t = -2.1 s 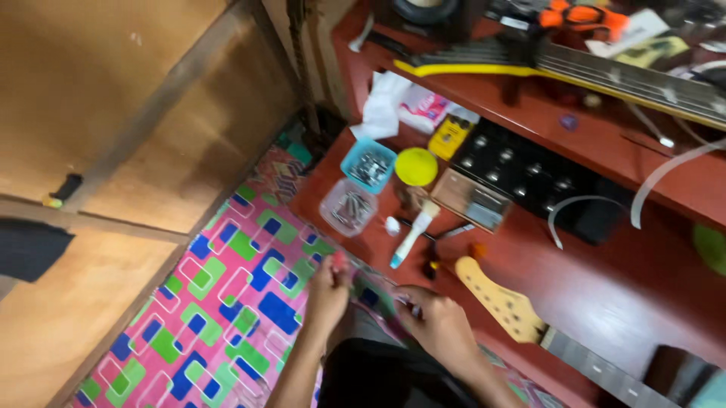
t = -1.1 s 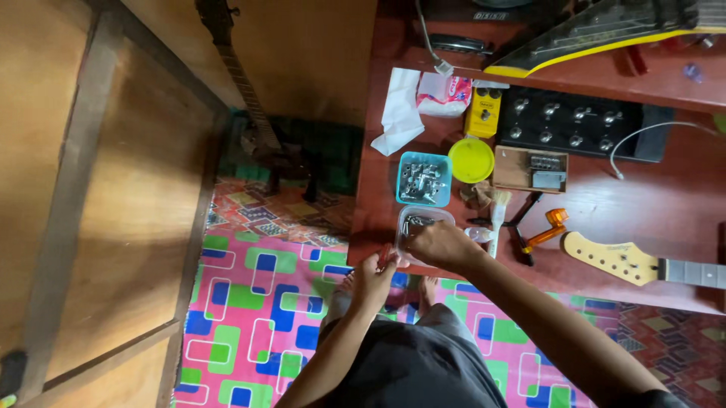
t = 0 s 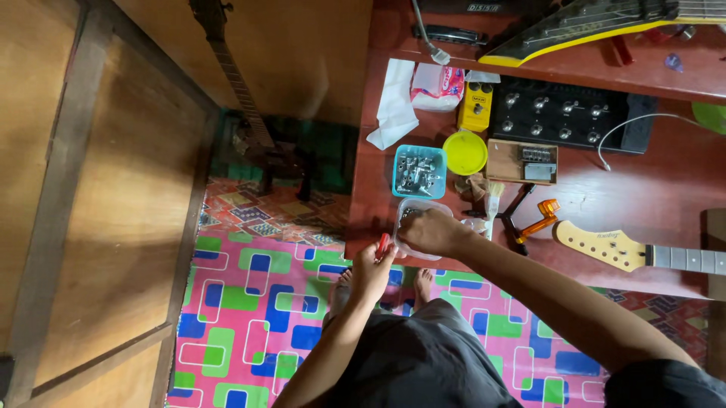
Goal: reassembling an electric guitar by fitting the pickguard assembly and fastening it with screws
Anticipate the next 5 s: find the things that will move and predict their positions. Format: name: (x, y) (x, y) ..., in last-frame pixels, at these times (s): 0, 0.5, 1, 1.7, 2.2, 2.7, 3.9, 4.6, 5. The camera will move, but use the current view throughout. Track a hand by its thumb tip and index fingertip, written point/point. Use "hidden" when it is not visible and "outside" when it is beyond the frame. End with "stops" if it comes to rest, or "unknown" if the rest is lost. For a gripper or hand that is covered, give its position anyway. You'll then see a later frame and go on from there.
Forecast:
red-handled screwdriver: (383, 244) (383, 244) (384, 243) (384, 243) (382, 244) (383, 244) (391, 233) (415, 249) (417, 241)
left hand: (395, 247)/(392, 249) (397, 246)/(393, 244) (399, 247)/(395, 249) (399, 246)/(392, 245) (400, 246)/(393, 243) (398, 246)/(393, 246) (412, 231)/(412, 236) (432, 248)/(435, 243) (442, 248)/(432, 252)
right hand: (406, 240)/(409, 237) (417, 239)/(419, 232) (410, 239)/(417, 239) (410, 238)/(417, 244) (408, 236)/(406, 238) (411, 241)/(415, 232) (416, 233)/(413, 230) (439, 247)/(433, 244) (439, 249)/(436, 242)

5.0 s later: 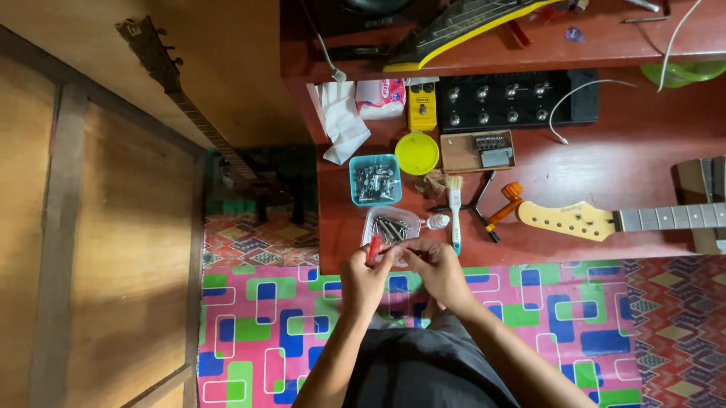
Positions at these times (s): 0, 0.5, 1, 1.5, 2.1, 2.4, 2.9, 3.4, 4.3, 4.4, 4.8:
red-handled screwdriver: (373, 247) (517, 258) outside outside outside outside outside (723, 179) outside outside outside
left hand: (397, 250)/(390, 255) (545, 265)/(543, 271) outside outside outside outside outside outside/(717, 186) outside outside outside
right hand: (394, 251)/(392, 245) (548, 275)/(546, 273) outside outside outside outside outside outside outside outside outside

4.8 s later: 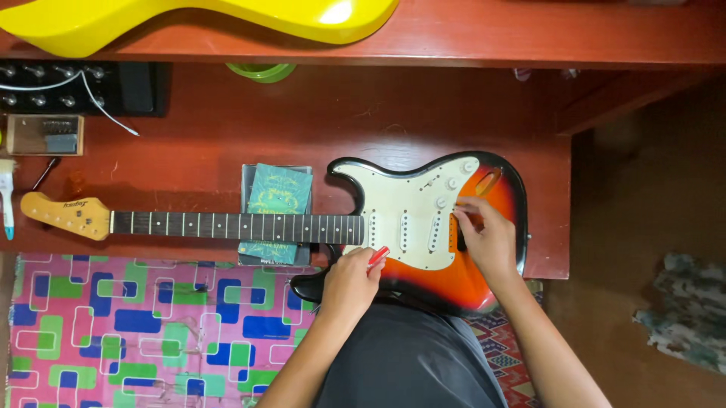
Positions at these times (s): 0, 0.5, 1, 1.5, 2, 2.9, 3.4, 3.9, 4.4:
red-handled screwdriver: (379, 256) (395, 248) (406, 237) (512, 234) (518, 217) (500, 218) (499, 194) (494, 188) (491, 196)
left hand: (381, 267)/(375, 265) (396, 258)/(392, 257) (400, 247)/(412, 243) (458, 228)/(458, 216) (446, 213)/(447, 210) (446, 210)/(447, 207) (503, 204)/(508, 181) (484, 210)/(495, 189) (497, 215)/(503, 206)
right hand: (455, 214)/(457, 200) (456, 212)/(453, 207) (457, 217)/(454, 206) (512, 231)/(499, 228) (520, 213)/(510, 212) (487, 215)/(498, 218) (485, 221)/(499, 197) (495, 198)/(509, 191) (495, 204)/(510, 205)

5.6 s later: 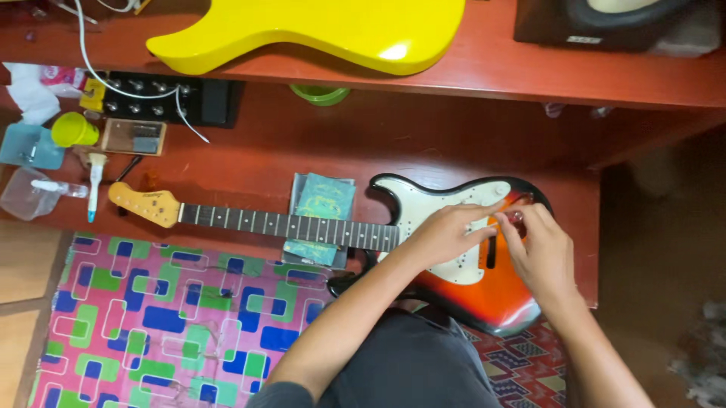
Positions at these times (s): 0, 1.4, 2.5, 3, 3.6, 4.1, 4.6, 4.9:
red-handled screwdriver: (510, 216) (531, 284) (445, 223) (438, 227) (433, 225) (423, 224) (415, 221) (412, 197)
left hand: (479, 226)/(493, 212) (328, 199)/(330, 196) (396, 222)/(401, 219) (394, 222)/(399, 218) (394, 222)/(399, 218) (393, 222)/(399, 218) (415, 217)/(418, 203) (418, 208)/(418, 197)
right hand: (497, 219)/(508, 219) (548, 277)/(539, 280) (442, 222)/(442, 219) (432, 224)/(432, 223) (425, 223)/(428, 221) (416, 223)/(425, 222) (412, 217)/(424, 234) (416, 227)/(427, 203)

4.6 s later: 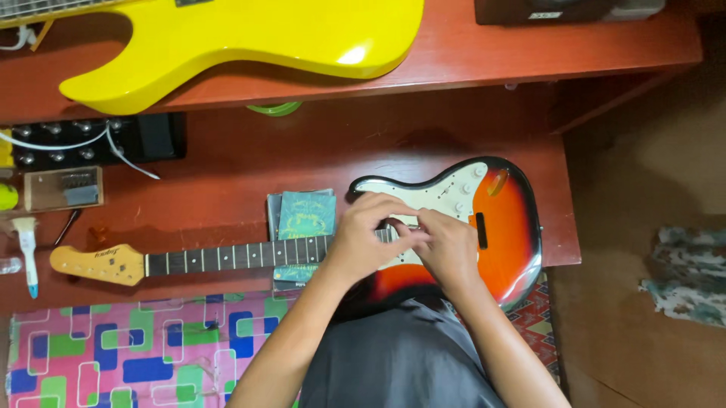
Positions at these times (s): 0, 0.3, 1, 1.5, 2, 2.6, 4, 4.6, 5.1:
red-handled screwdriver: (413, 228) (407, 206) (402, 215) (404, 224) (395, 231) (411, 225) (489, 290) (476, 282) (469, 277)
left hand: (414, 226)/(415, 211) (414, 216)/(412, 204) (413, 230)/(411, 207) (410, 232)/(412, 213) (414, 236)/(421, 226) (352, 220)/(362, 208) (455, 278)/(457, 280) (445, 275)/(444, 274) (451, 275)/(452, 273)
right hand: (406, 223)/(423, 237) (417, 235)/(423, 209) (420, 229)/(417, 230) (412, 228)/(426, 227) (421, 239)/(421, 241) (417, 234)/(420, 227) (466, 284)/(461, 276) stops

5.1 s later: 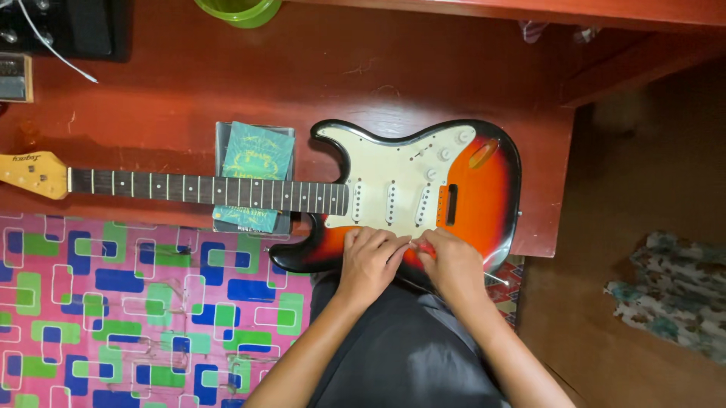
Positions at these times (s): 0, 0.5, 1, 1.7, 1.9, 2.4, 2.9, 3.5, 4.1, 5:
red-handled screwdriver: (429, 249) (480, 269) (475, 273) (457, 257) (458, 261) (450, 250) (456, 251) (450, 244) (439, 249) (449, 258)
left hand: (407, 245)/(408, 242) (408, 244)/(411, 241) (409, 243)/(410, 241) (407, 245)/(411, 243) (422, 246)/(431, 228) (459, 261)/(463, 252) (442, 262)/(452, 241) (444, 252)/(448, 243) (434, 259)/(444, 245) (448, 274)/(459, 264)
right hand: (422, 254)/(421, 249) (477, 248)/(453, 257) (476, 250)/(452, 267) (447, 242)/(447, 263) (439, 244)/(444, 255) (434, 265)/(447, 242) (442, 254)/(462, 254) (448, 255)/(461, 249) (435, 267)/(434, 255) (455, 265)/(480, 277)

